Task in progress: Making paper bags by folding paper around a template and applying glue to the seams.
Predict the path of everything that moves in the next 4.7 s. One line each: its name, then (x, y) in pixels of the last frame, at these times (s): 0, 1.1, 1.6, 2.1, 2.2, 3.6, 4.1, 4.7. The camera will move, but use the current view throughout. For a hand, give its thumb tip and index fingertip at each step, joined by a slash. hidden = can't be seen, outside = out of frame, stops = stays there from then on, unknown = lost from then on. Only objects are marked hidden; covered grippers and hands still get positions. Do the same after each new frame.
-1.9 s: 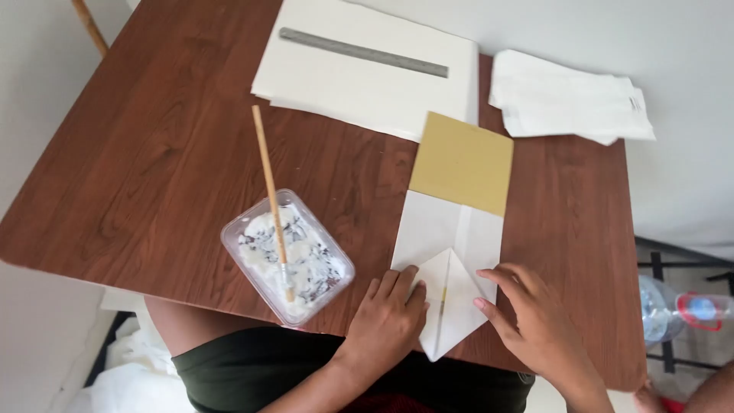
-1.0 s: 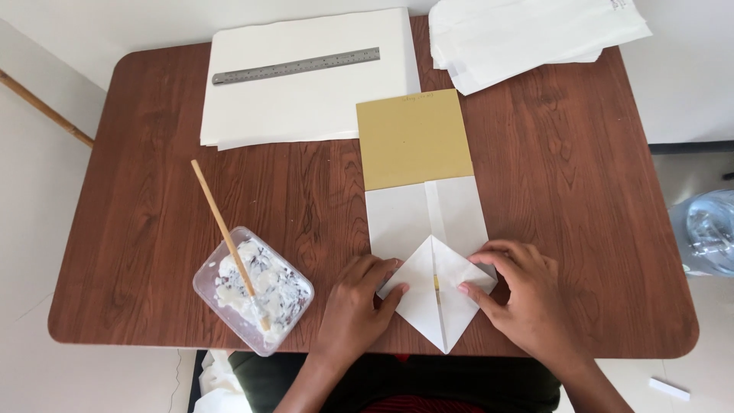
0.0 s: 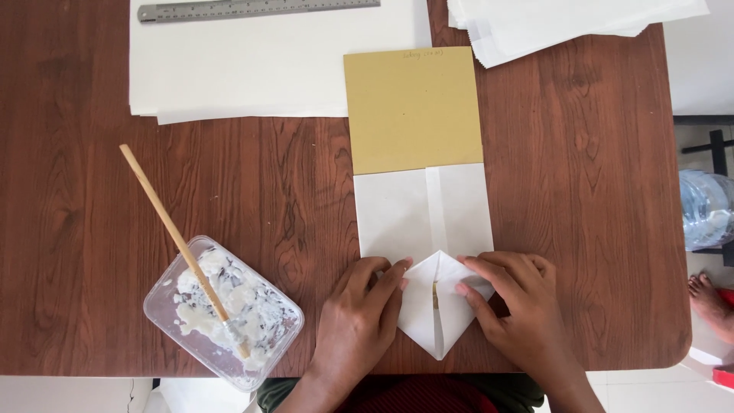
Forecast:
left hand: (398, 282)/(407, 262) (401, 264)/(400, 259) (402, 260)/(406, 251) (401, 258)/(403, 257) (400, 258)/(404, 257) (394, 266)/(410, 265) (398, 267)/(411, 266) (391, 273)/(409, 255)
right hand: (462, 282)/(462, 264) (451, 277)/(451, 254) (441, 255)/(448, 251) (454, 260)/(446, 243) (450, 264)/(442, 244) (452, 275)/(452, 271) (435, 285)/(445, 288) (433, 288)/(444, 293)

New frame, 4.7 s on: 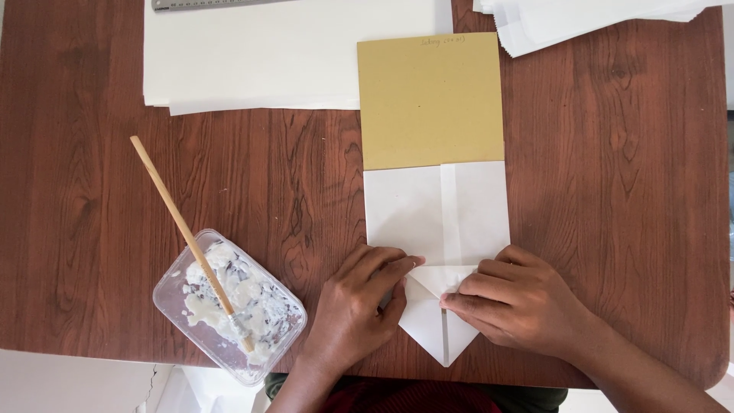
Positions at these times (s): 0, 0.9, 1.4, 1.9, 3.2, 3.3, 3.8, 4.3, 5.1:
white paper bag: (438, 251) (438, 251) (438, 251) (437, 251) (444, 234) stops
wooden glue brush: (193, 242) (193, 242) (193, 242) (193, 242) (193, 242) (193, 242) (192, 250) (274, 218) (315, 315)
clear plastic glue container: (229, 306) (229, 306) (229, 306) (229, 306) (229, 306) (229, 306) (229, 306) (226, 295) (243, 291)
left hand: (398, 277)/(418, 259) (393, 282)/(419, 271) (401, 291)/(420, 271) (436, 290)/(416, 272) outside outside/(213, 393) (270, 399)/(139, 323) (266, 368)/(142, 329) (274, 363)/(169, 314)
right hand: (443, 295)/(454, 302) (441, 306)/(447, 300) (469, 277)/(466, 268) (465, 282)/(467, 251) (500, 222)/(497, 217) (465, 228)/(461, 224) (156, 256)/(199, 240) (248, 217)/(262, 217) (314, 341)/(316, 322)

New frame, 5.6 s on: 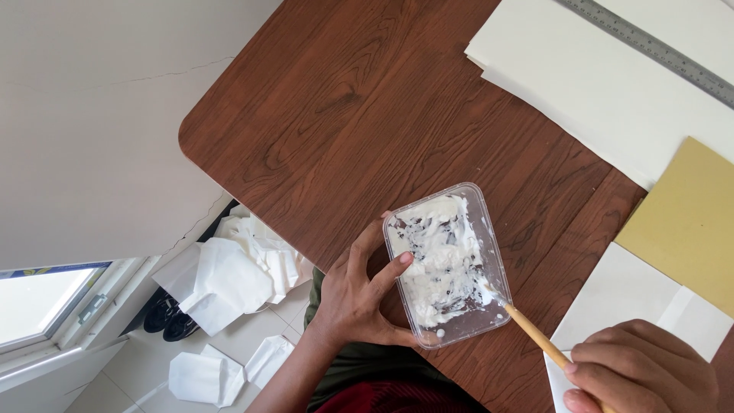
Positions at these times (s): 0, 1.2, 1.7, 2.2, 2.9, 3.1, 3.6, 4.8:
white paper bag: (625, 315) (625, 315) (620, 359) (612, 352) stops
wooden glue brush: (559, 356) hidden outside outside outside outside outside outside
clear plastic glue container: (447, 266) (445, 241) stops
left hand: (440, 346)/(407, 254) (437, 369)/(388, 236) (583, 406)/(647, 397) (593, 406)/(639, 380) (593, 408)/(639, 381) (595, 407)/(639, 381) (593, 408)/(639, 382) (592, 409)/(641, 389)

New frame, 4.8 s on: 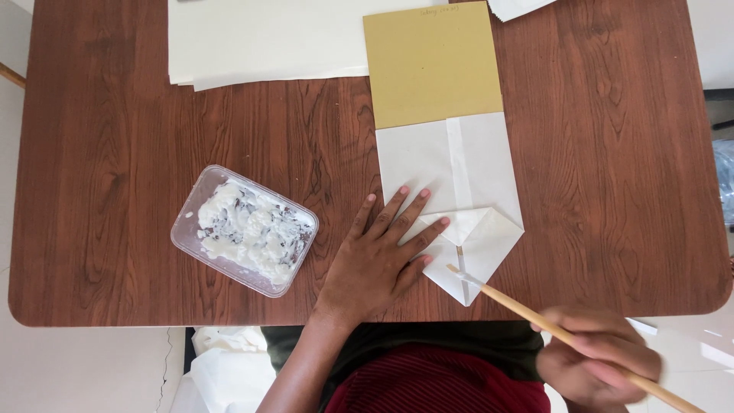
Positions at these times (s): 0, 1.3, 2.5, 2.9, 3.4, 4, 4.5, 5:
white paper bag: (451, 201) (438, 211) (413, 200) (431, 202) (439, 241) (445, 226) (445, 205) (442, 200)
wooden glue brush: (573, 341) (572, 201) (208, 163) stops
left hand: (431, 258)/(448, 216) (437, 283)/(455, 234) (431, 319)/(436, 233) (425, 314)/(421, 250) (415, 312)/(409, 303) (422, 303)/(421, 306) (431, 295)/(421, 295) (432, 281)/(421, 286)
right hand: (592, 365)/(592, 358) (637, 211)/(627, 216) (405, 212)/(402, 187) (479, 311)/(484, 267) (472, 312)/(480, 311) (479, 306)/(476, 297) (479, 294)/(480, 296) (466, 300)/(476, 296)

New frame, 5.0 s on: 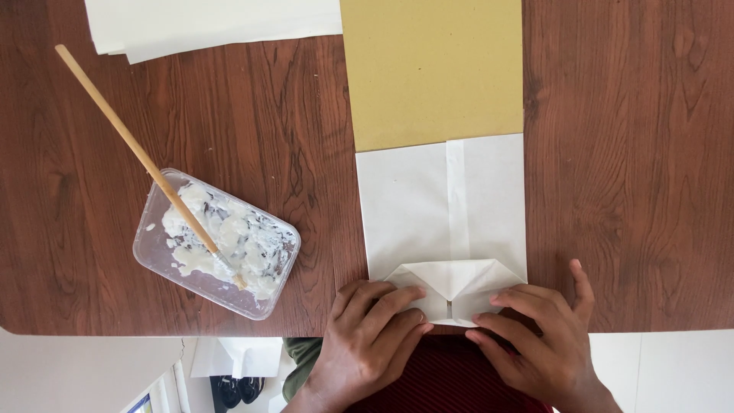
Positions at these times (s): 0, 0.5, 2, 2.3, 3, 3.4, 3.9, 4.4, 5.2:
left hand: (428, 317)/(416, 320) (434, 307)/(416, 311) (446, 283)/(424, 290) (442, 276)/(424, 289) (448, 323)/(424, 307) (440, 293)/(427, 294) (441, 290)/(427, 292) (450, 284)/(435, 274) (446, 293)/(439, 250)
right hand: (468, 324)/(480, 322) (470, 306)/(480, 303) (463, 287)/(476, 292) (451, 281)/(483, 276) (468, 322)/(485, 309) (466, 296)/(479, 296) (466, 289)/(477, 297) (463, 288)/(490, 298) (472, 303)/(473, 253)

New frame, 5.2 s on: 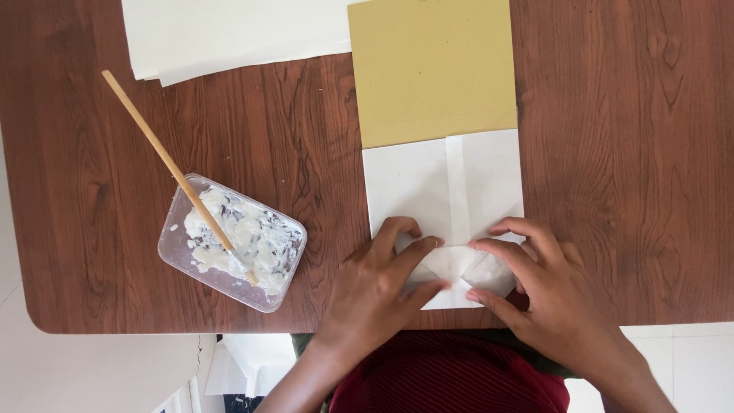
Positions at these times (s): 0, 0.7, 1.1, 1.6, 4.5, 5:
yellow cardboard template: (434, 69) (434, 69) (434, 69) (434, 69) (78, 264) outside
left hand: (445, 283)/(436, 242) (425, 305)/(430, 248) (426, 308)/(429, 252) (436, 343)/(426, 295) (210, 398)/(173, 335) outside
right hand: (471, 294)/(471, 248) (462, 289)/(466, 248) (447, 281)/(467, 250) (485, 330)/(479, 310) unknown

